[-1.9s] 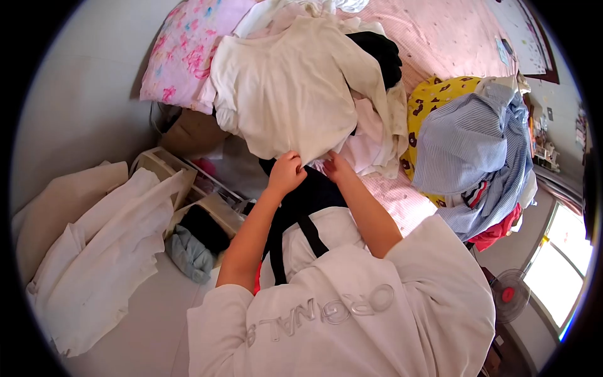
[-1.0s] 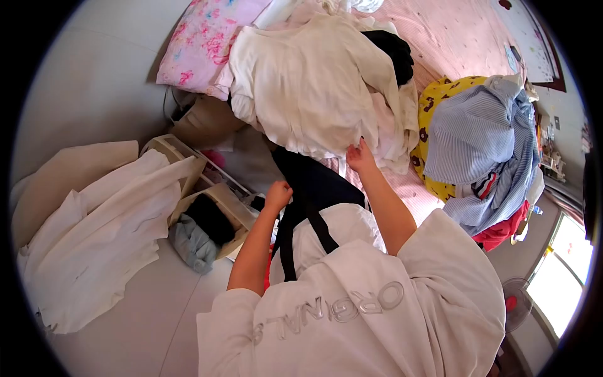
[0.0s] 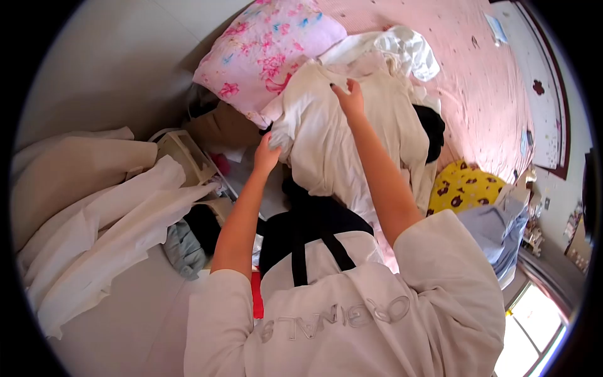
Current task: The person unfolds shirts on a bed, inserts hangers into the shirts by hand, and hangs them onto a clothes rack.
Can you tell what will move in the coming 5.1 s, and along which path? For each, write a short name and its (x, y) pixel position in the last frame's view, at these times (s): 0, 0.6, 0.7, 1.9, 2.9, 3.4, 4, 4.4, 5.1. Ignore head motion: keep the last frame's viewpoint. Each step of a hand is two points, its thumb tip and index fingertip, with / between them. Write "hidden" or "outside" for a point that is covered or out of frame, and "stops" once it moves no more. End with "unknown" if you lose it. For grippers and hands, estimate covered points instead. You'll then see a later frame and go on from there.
cream long-sleeved shirt: (337, 127) (341, 131) (341, 129) (347, 103) (344, 109) (359, 107) (356, 117) outside outside
left hand: (280, 147)/(270, 132) (270, 170)/(265, 161) (257, 179)/(254, 169) (143, 125)/(150, 111) (260, 82)/(252, 63) (261, 106)/(256, 106) (233, 124)/(231, 119) (224, 221)/(218, 213) outside
right hand: (330, 88)/(348, 80) (323, 58)/(325, 60) (322, 56)/(323, 57) (273, 97)/(278, 80) (314, 62)/(322, 53) (344, 138)/(352, 121) (339, 152)/(347, 128) (280, 172)/(273, 146) (260, 346)/(242, 346)

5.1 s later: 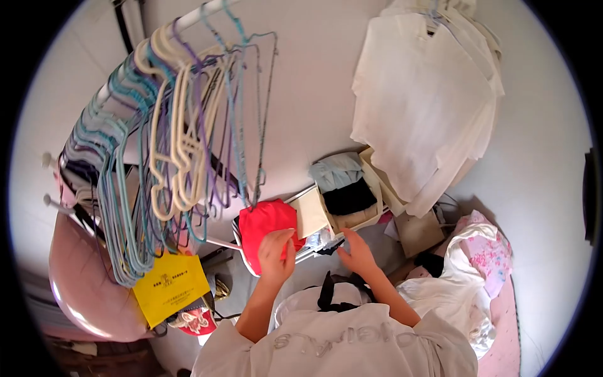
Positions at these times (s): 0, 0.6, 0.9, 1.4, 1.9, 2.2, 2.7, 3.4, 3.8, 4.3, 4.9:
cream long-sleeved shirt: (448, 300) (448, 300) (448, 300) (448, 300) (448, 300) (448, 300) (448, 300) (448, 300) (448, 300) (449, 317) (446, 314)
purple hanger: hidden (198, 135) (198, 135) (218, 107) (261, 120) (361, 180) (449, 284) (489, 313) (487, 332) (495, 325) (493, 318)
left hand: (289, 242)/(291, 233) (226, 265)/(203, 255) (233, 259)/(208, 241) (271, 275)/(258, 254) (315, 294)/(312, 274) (295, 283)/(311, 253) (398, 239)/(404, 240) (475, 273)/(469, 277) (478, 283)/(481, 282) (477, 289)/(479, 286) (479, 281)/(480, 282)
right hand: (340, 250)/(344, 230) (294, 246)/(282, 227) (229, 219)/(214, 190) (258, 170)/(267, 152) (346, 200)/(343, 195) (456, 257)/(441, 258) (460, 314)/(455, 314) (487, 339)/(485, 344) (477, 362)/(470, 368) (481, 355)/(476, 362) (481, 349)/(477, 354)

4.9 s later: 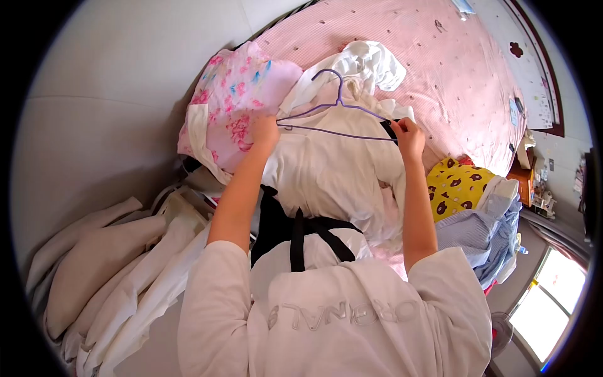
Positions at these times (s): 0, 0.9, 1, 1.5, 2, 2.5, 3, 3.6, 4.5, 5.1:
cream long-sleeved shirt: (325, 162) (331, 202) (331, 200) (334, 201) (340, 202) (339, 203) (340, 214) (346, 230) (344, 273) (333, 331)
purple hanger: (337, 119) (307, 144) (305, 154) (305, 171) (308, 206) (303, 190) (305, 196) (310, 218) (306, 237) (297, 294)
left hand: (271, 126)/(272, 120) (277, 153)/(273, 145) (280, 168)/(277, 159) (283, 195)/(281, 189) (284, 220)/(283, 211) (279, 207)/(275, 200) (279, 212)/(275, 207) (285, 224)/(282, 218) (283, 233)/(280, 227) (267, 269)/(259, 263)
right hand: (391, 123)/(400, 127) (359, 127)/(365, 124) (351, 131)/(357, 128) (327, 111)/(328, 109) (326, 155)/(319, 142) (359, 115)/(357, 110) (373, 125)/(372, 118) (382, 134)/(381, 126) (377, 171)/(376, 164) (365, 243)/(374, 235)

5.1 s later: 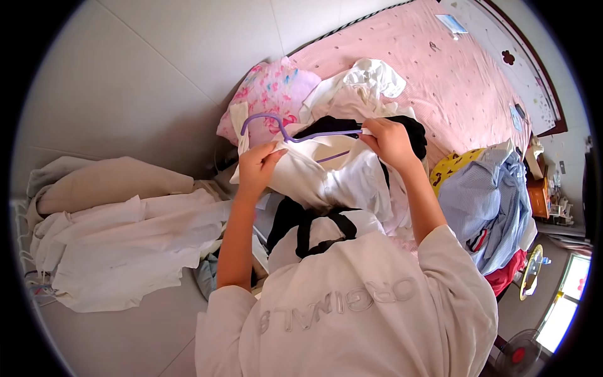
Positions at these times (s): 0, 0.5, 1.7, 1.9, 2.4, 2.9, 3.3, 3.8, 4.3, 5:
cream long-sleeved shirt: (334, 179) (316, 212) (256, 358) (264, 361) (253, 354) (270, 365) (276, 366) (264, 363) (250, 357) (136, 317)
purple hanger: (303, 141) (288, 156) (192, 327) (202, 323) (195, 332) (210, 335) (215, 334) (210, 326) (194, 323) (77, 325)
left hand: (282, 152)/(276, 147) (252, 188)/(247, 184) outside (214, 376)/(207, 375) outside outside outside outside (191, 366)/(187, 366) (261, 322)/(258, 319)
right hand: (362, 138)/(368, 130) (348, 135)/(356, 126) (219, 291)/(216, 280) (230, 289)/(229, 283) (248, 281)/(222, 274) (265, 293)/(262, 285) (263, 301)/(252, 297) (253, 315)/(249, 308) (235, 327)/(232, 318) (80, 317)/(83, 303)

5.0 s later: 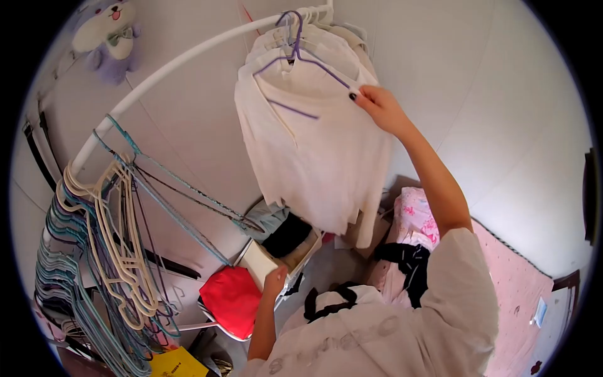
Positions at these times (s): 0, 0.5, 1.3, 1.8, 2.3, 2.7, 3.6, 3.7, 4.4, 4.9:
cream long-sleeved shirt: (316, 151) (306, 129) (308, 132) (312, 136) (313, 146) stops
purple hanger: (296, 77) (283, 61) (288, 69) stops
navy shirt with white stitching: (410, 264) (410, 264) (410, 264) (410, 264) (410, 264) (410, 264) (439, 270) (439, 270) (435, 269) (477, 264)
left hand: (285, 271)/(284, 267) (292, 274)/(291, 271) (294, 292)/(292, 289) (294, 291)/(293, 288) (285, 290)/(283, 286) (308, 294)/(308, 290) (377, 266)/(378, 263) (375, 266)/(376, 263) (396, 264)/(396, 261) (431, 264)/(438, 262)
right hand: (356, 99)/(364, 106) (321, 69)/(327, 69) (339, 197)/(345, 190) (328, 198)/(328, 204) (303, 264)/(301, 263) (325, 288)/(323, 286) (423, 293)/(432, 299) (426, 289)/(435, 294) (439, 271)/(439, 274) (419, 266)/(421, 265)

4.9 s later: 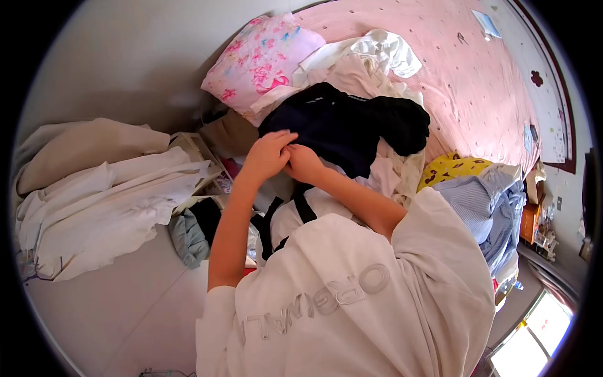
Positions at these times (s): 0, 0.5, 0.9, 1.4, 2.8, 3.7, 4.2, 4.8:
navy shirt with white stitching: (322, 127) (320, 137) (310, 131) (284, 132) (228, 176) (306, 186) (328, 118) (328, 118)
left hand: (285, 149)/(293, 133) (271, 176)/(277, 160) (257, 160)/(255, 149) (243, 164)/(238, 154) (176, 229)/(169, 219) (183, 235)/(187, 215) (287, 89)/(265, 76) (262, 203)/(245, 195)
right hand: (281, 160)/(283, 154) (286, 184)/(281, 174) (334, 161)/(338, 140) (276, 158)/(275, 125) (265, 123)/(256, 114) (432, 199)/(426, 174) (366, 75)/(379, 62) (344, 56)/(347, 51)

